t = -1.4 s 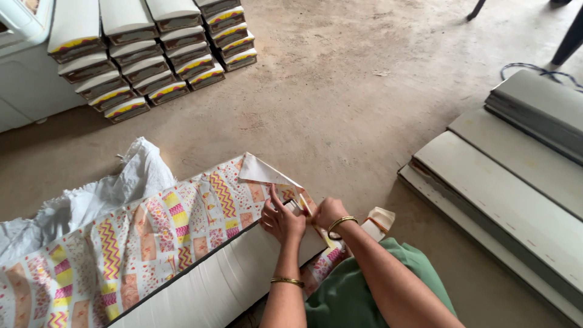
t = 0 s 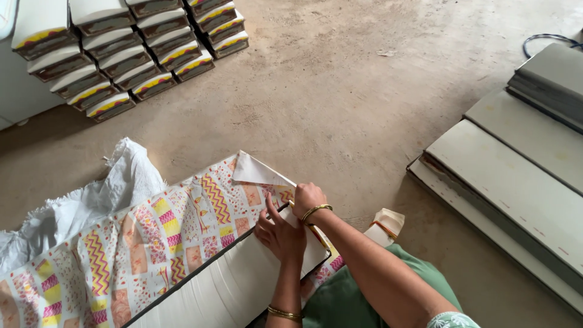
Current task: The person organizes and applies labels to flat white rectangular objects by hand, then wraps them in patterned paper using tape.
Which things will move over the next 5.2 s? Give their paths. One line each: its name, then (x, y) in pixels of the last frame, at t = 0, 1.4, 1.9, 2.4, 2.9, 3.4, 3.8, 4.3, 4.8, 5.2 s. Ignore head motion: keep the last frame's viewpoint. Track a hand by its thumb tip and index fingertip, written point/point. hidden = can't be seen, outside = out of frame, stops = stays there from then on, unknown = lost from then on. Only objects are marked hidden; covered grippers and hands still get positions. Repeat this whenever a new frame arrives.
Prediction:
long tray of white paper blanks: (232, 278) (211, 305) (203, 308) (227, 292) (205, 311) (199, 316) (196, 318) (183, 325) (190, 322) (196, 318)
left hand: (303, 214)/(267, 196) (301, 219)/(264, 195) (303, 219)/(266, 198) (301, 221)/(266, 204) (301, 220)/(262, 204) (302, 222)/(262, 205) (289, 230)/(269, 206) (287, 230)/(271, 209) (300, 231)/(274, 209) (298, 231)/(267, 205)
right hand: (299, 204)/(300, 200) (320, 226)/(322, 223) (319, 225)/(325, 222) (298, 215)/(303, 210) (300, 216)/(305, 211) (299, 216)/(304, 211) (312, 224)/(319, 219) (314, 231)/(317, 230) (309, 230)/(316, 229) (309, 235)/(313, 234)

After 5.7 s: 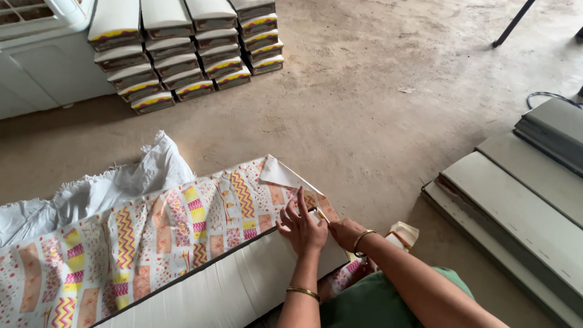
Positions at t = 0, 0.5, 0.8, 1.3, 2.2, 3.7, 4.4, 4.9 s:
long tray of white paper blanks: (223, 288) (220, 290) (214, 291) (211, 293) (211, 309) (228, 303) stops
rubber-banded bundle of paper blanks: (399, 239) (399, 239) (399, 239) (399, 239) (399, 239) hidden outside outside
left hand: (322, 221)/(298, 189) (321, 221)/(298, 190) (318, 219)/(297, 191) (310, 220)/(293, 193) (315, 287)/(310, 266) unknown
right hand: (329, 230)/(330, 231) (325, 224)/(331, 224) (325, 223)/(330, 222) (325, 221)/(329, 218) (348, 249)/(349, 239) (375, 252)/(367, 234) (297, 289)/(290, 283) (323, 253)/(320, 242)

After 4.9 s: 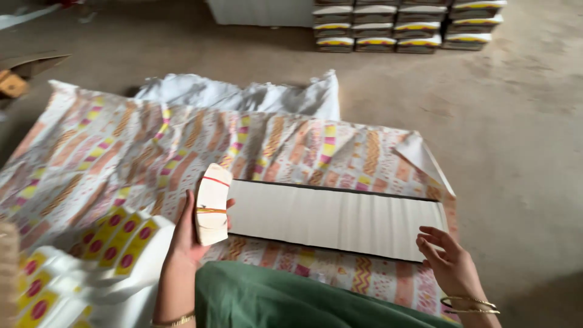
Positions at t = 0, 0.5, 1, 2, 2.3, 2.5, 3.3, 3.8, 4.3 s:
long tray of white paper blanks: (335, 220) (335, 220) (331, 221) (338, 204) (344, 208) (338, 209) (342, 206) (340, 204) (345, 207)
rubber-banded bundle of paper blanks: (212, 205) (222, 208) (207, 213) (228, 178) (239, 178) (235, 142) (274, 179) (287, 142) (323, 184)
left hand: (193, 192)/(217, 188) (231, 219)/(203, 196) (214, 207)/(197, 208) (228, 181)/(223, 159) (240, 189)/(238, 171) (237, 162)/(231, 140) (270, 184)/(267, 168) (285, 162)/(280, 143) (313, 192)/(311, 172)
right hand: (422, 241)/(423, 231) (411, 242)/(429, 229) (424, 237)/(437, 246) (437, 222)/(455, 216) (438, 222)/(455, 217) (441, 222)/(456, 217) (445, 215)/(458, 208) stops

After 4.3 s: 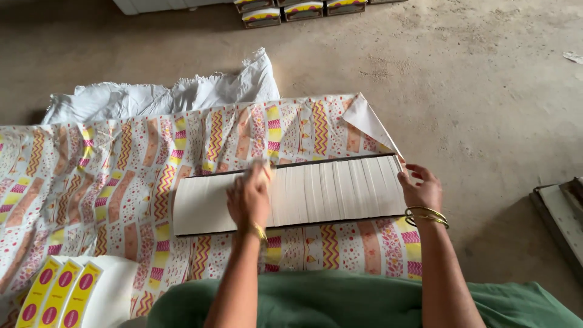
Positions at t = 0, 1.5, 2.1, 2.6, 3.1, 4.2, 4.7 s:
rubber-banded bundle of paper blanks: (260, 177) (329, 177) (381, 144) (400, 153) (419, 196) (467, 260) (447, 267)
left hand: (262, 182)/(255, 162) (326, 180)/(324, 160) (382, 166)/(384, 143) (399, 159)/(406, 141) (410, 203)/(417, 190) (439, 268)/(443, 249) (170, 200)/(166, 208)
right hand: (401, 174)/(410, 166) (442, 161)/(429, 161) (501, 171)/(462, 160) (507, 172)/(470, 161) (557, 164)/(548, 157) (449, 159)/(443, 155) (391, 172)/(405, 173)

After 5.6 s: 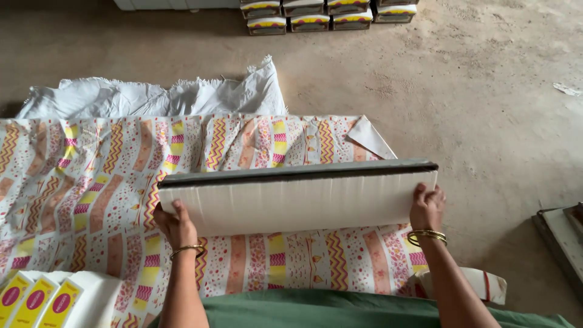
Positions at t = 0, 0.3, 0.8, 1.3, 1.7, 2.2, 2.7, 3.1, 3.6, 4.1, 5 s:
long tray of white paper blanks: (299, 198) (302, 213) (308, 222) (299, 210) (311, 231) (313, 220) (314, 220) (312, 223) (382, 220) (407, 210) (323, 213)
left hand: (179, 202)/(165, 203) (182, 200)/(167, 206) (185, 207)/(179, 218) (173, 206)/(166, 210) (193, 213)/(178, 218) (283, 195)/(289, 192) (286, 196)/(290, 192) (286, 195)/(286, 188) (434, 198)/(417, 167) (435, 204)/(423, 161) (95, 276)/(72, 279)
right hand: (424, 188)/(439, 186) (418, 186)/(431, 204) (416, 203)/(425, 214) (416, 196)/(435, 192) (423, 205)/(434, 211) (314, 261)/(302, 214) (323, 255)/(310, 205) (433, 237)/(441, 199) (444, 206)/(442, 202) (422, 211)/(426, 210) (424, 196)/(423, 199)

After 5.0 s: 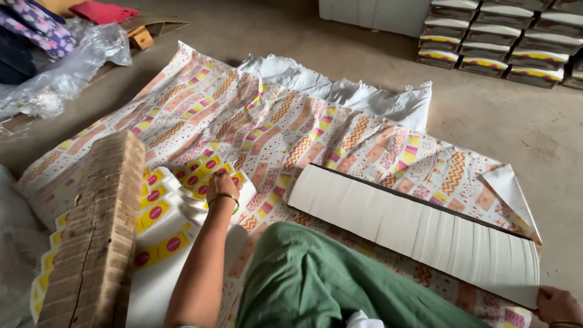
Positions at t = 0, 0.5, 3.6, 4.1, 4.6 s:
long tray of white paper blanks: (414, 233) (420, 235) (488, 245) stops
bunch of yellow printed labels: (226, 182) (229, 185) hidden hidden (436, 284)
right hand: (534, 289)/(531, 292) (543, 312)/(543, 306) unknown

